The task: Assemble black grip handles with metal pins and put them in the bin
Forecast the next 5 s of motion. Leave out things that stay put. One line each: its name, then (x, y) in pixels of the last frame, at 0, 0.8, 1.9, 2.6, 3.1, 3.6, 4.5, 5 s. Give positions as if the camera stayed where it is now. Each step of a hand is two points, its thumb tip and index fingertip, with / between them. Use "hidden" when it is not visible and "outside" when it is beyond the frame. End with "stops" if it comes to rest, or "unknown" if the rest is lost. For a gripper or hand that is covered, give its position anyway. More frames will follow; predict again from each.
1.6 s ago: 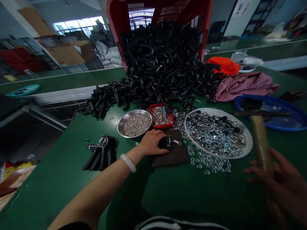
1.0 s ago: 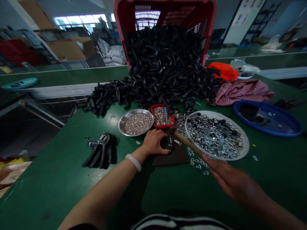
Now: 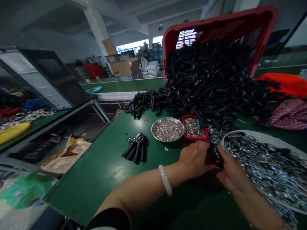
black grip handle with metal spring: (215, 155) (200, 161) (196, 158) (196, 158) (195, 159) (215, 167) (212, 159) (209, 158)
plain black grip handle: hidden hidden hidden (134, 114) (139, 118) (190, 154) (199, 155) (200, 155)
bunch of black handles: (130, 110) (132, 108) (145, 125) stops
left hand: (221, 169)/(208, 146) (140, 115)/(133, 109) unknown
right hand: (219, 146)/(213, 145) (200, 148)/(202, 152) (195, 148)/(197, 151) (195, 149)/(197, 152) (196, 150)/(198, 153) (211, 159)/(214, 162) (208, 150)/(209, 152) (205, 151)/(206, 151)

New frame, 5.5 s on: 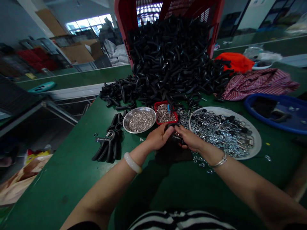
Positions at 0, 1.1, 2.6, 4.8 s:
wooden-handled hammer: (299, 182) hidden hidden (212, 143)
plain black grip handle: hidden (167, 137) (163, 142) (167, 141)
right hand: (174, 127)/(172, 130) (164, 119)/(165, 116) (182, 133)/(181, 134) (225, 166)/(223, 145)

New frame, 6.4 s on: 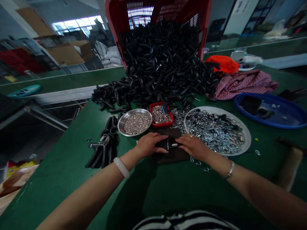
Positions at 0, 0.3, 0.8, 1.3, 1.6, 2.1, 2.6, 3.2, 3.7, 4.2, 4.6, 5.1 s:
black grip handle with metal spring: (169, 145) (167, 146) (169, 138) (169, 136) stops
plain black grip handle: (162, 144) (161, 145) (163, 151) stops
blue-handled tweezers: (164, 111) (164, 111) (164, 111) (164, 111) (166, 112) (170, 113) (177, 115) (182, 125) (182, 127) (183, 128) (175, 128) (180, 125)
left hand: (167, 152)/(168, 137) (164, 153)/(167, 139) (168, 137)/(164, 136) (166, 137)/(164, 125) stops
right hand: (180, 146)/(175, 141) (180, 146)/(175, 142) (176, 134)/(176, 135) (167, 106)/(170, 103) (160, 109)/(162, 109) (160, 111)/(162, 106) (177, 116)/(176, 107) (176, 129)/(176, 127) (175, 129)/(177, 127) (174, 130)/(177, 128) (170, 131)/(171, 129) (171, 127)/(176, 126)

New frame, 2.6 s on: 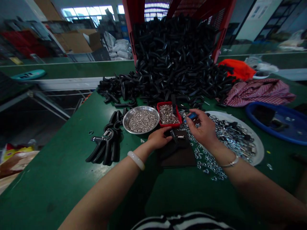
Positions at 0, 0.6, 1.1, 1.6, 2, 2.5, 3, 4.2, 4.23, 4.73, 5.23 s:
blue-handled tweezers: (190, 118) (194, 128) (194, 131) (194, 132) (186, 131) (191, 128) (188, 130) (192, 127) (192, 127) (202, 131) (189, 132)
right hand: (190, 119)/(190, 109) (186, 132)/(186, 130) (185, 132)/(186, 130) (184, 133)/(186, 131) (179, 133)/(181, 131) (181, 130)/(185, 129) (180, 132)/(181, 130) (182, 130)/(186, 128) (182, 130)/(186, 128) (191, 131)/(192, 131) (180, 135)/(181, 133)

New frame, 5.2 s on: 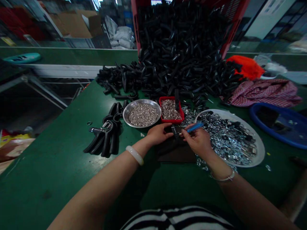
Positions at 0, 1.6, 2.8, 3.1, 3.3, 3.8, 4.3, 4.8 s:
blue-handled tweezers: (193, 128) (172, 105) stops
left hand: (173, 134)/(171, 124) (146, 119)/(145, 117) (167, 125)/(166, 124) (174, 131)/(172, 130) (174, 131)/(172, 130) (174, 130)/(173, 129) (180, 127)/(177, 130) (152, 114)/(151, 114)
right hand: (182, 131)/(183, 129) (151, 114)/(151, 114) (186, 125)/(182, 121) (189, 130)/(185, 125) (189, 131)/(185, 126) (187, 134)/(183, 130) (178, 126)/(177, 126) (180, 136)/(177, 135)

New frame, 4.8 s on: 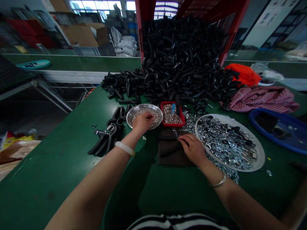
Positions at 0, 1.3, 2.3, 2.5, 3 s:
left hand: (154, 118)/(153, 118) (169, 137)/(171, 136) (180, 136)/(176, 139) (179, 137)/(176, 140) (171, 135)/(171, 134)
right hand: (180, 140)/(178, 139) (179, 138)/(176, 135) (180, 136)/(179, 130) (179, 137)/(178, 132) (180, 138)/(178, 137)

